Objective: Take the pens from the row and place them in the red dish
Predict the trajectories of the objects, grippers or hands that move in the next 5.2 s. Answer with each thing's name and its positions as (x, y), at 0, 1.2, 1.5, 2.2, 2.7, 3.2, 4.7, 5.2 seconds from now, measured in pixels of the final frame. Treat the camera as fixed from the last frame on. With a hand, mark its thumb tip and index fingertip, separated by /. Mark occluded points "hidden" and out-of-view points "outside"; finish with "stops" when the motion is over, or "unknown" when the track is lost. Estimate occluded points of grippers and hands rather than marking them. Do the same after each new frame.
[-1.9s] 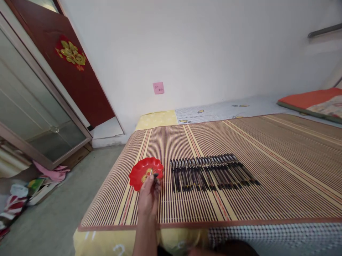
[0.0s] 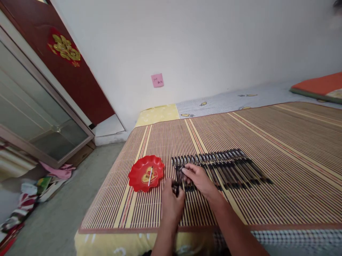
black gel pen: (176, 183) (172, 177) (173, 177) (173, 177) (173, 177) (173, 177) (178, 176) (179, 176)
left hand: (179, 188)/(179, 187) (174, 181)/(172, 177) (175, 179)/(171, 177) (172, 179)/(170, 177) (175, 179)/(170, 175) (176, 180)/(170, 175) (183, 182)/(183, 180) (186, 182)/(185, 179)
right hand: (181, 169)/(182, 173) (191, 166)/(187, 168) (191, 166)/(188, 168) (190, 166)/(187, 168) (190, 167)/(187, 168) (190, 167)/(188, 168) (187, 166)/(184, 166) (187, 168)/(185, 170)

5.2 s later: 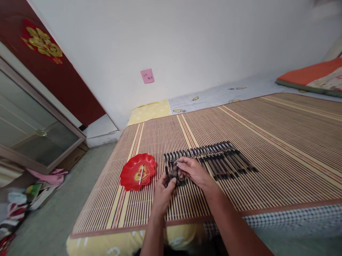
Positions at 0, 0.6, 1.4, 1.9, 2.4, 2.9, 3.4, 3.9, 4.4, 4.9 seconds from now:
black gel pen: (170, 173) (184, 160) (184, 163) (184, 163) (185, 162) (185, 163) (177, 170) (172, 183) (174, 186) (174, 185)
left hand: (177, 177)/(176, 175) (175, 175)/(180, 181) (177, 176)/(180, 174) (177, 177)/(180, 175) (178, 177)/(181, 175) (177, 177)/(179, 173) (177, 176)/(178, 178) stops
right hand: (176, 164)/(176, 166) (196, 148)/(195, 148) (195, 148)/(195, 148) (196, 148)/(196, 147) (196, 148)/(195, 147) (196, 147)/(195, 146) (180, 158)/(177, 158) (175, 165)/(170, 162) (175, 165)/(174, 165) (176, 164)/(174, 165)

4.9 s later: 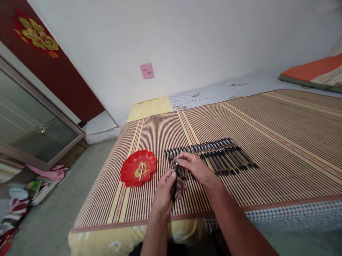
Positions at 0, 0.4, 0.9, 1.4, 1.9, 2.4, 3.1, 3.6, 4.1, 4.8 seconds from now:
black gel pen: (175, 181) (175, 181) (175, 182) (176, 182) (176, 181) (177, 180) (143, 178) (141, 174) (144, 172) (167, 169)
clear and black pen cap: (166, 154) (166, 154) (166, 154) (166, 154) (166, 154) (166, 154) (166, 154) (166, 154) (162, 157) (178, 156)
left hand: (177, 172)/(177, 174) (178, 172)/(177, 173) (179, 172)/(178, 174) (179, 171)/(179, 173) (180, 172)/(180, 173) (181, 171)/(178, 174) (142, 167)/(142, 167) (141, 167)/(143, 167) (144, 168)/(147, 165) (168, 172)/(168, 171)
right hand: (176, 160)/(174, 161) (176, 161)/(174, 162) (176, 161)/(175, 162) (177, 160)/(175, 162) (177, 161)/(175, 163) (176, 162)/(175, 163) (169, 151)/(165, 151) (164, 150)/(161, 150) (162, 159)/(159, 156) (179, 155)/(178, 150)

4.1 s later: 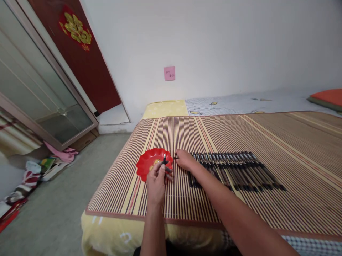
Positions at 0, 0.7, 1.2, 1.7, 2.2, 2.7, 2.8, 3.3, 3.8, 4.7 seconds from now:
black gel pen: (164, 169) (188, 170) (191, 172) (191, 174) (163, 166) (157, 155) (159, 155) (164, 156) stops
black gel pen: (190, 178) (190, 178) (190, 178) (190, 178) (190, 178) (190, 178) (190, 178) (190, 178) (190, 178) (183, 170)
clear and black pen cap: (176, 157) (199, 159) (197, 163) (194, 167) (163, 153) (158, 144) (160, 145) (166, 147) stops
left hand: (165, 164)/(166, 162) (191, 173)/(189, 172) (196, 175)/(191, 171) (196, 175)/(192, 172) (166, 164)/(165, 164) (158, 151)/(158, 153) (159, 152)/(159, 153) (155, 148)/(155, 154) (181, 172)/(179, 185) (180, 179)/(179, 177)
right hand: (177, 159)/(175, 156) (205, 158)/(202, 153) (201, 162)/(197, 159) (196, 165)/(194, 165) (201, 158)/(199, 159) (205, 155)/(203, 156) (206, 155)/(203, 155) (213, 150)/(210, 153) (235, 150)/(234, 152) (233, 149)/(231, 153)

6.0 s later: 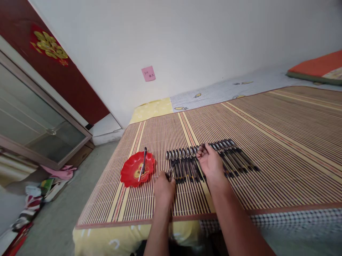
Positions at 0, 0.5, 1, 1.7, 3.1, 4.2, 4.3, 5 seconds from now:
black gel pen: (169, 174) (168, 176) (172, 176) (169, 171) (189, 148) (179, 161) (177, 164) (175, 169)
left hand: (171, 178)/(168, 177) (169, 177)/(168, 179) (179, 177)/(177, 180) (180, 178)/(176, 180) (174, 171)/(178, 170) (174, 173)/(177, 180) (174, 173)/(177, 180) (177, 172)/(176, 175)
right hand: (204, 142)/(203, 146) (203, 143)/(203, 147) (185, 149)/(183, 151) (185, 153)/(182, 152) (200, 139)/(201, 141) (186, 146)/(184, 145) (183, 149)/(181, 148) (178, 154)/(176, 155)

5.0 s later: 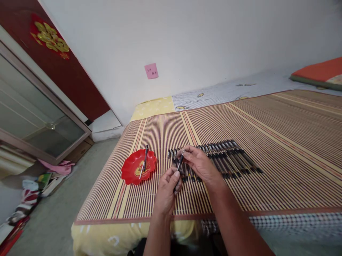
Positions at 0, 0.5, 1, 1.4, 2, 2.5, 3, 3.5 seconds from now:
black gel pen: (178, 167) (179, 166) (179, 167) (179, 166) (179, 166) (179, 166) (164, 164) (143, 169)
left hand: (180, 171)/(179, 173) (180, 171)/(179, 173) (180, 171)/(178, 173) (181, 171)/(179, 174) (181, 171)/(179, 174) (181, 171)/(180, 174) (167, 168)/(167, 172) (146, 166)/(146, 169)
right hand: (182, 152)/(180, 153) (183, 153)/(180, 151) (183, 153)/(181, 151) (184, 152)/(180, 150) (183, 153)/(181, 152) (183, 153)/(180, 152) (180, 152)/(175, 151) (174, 157)/(169, 157)

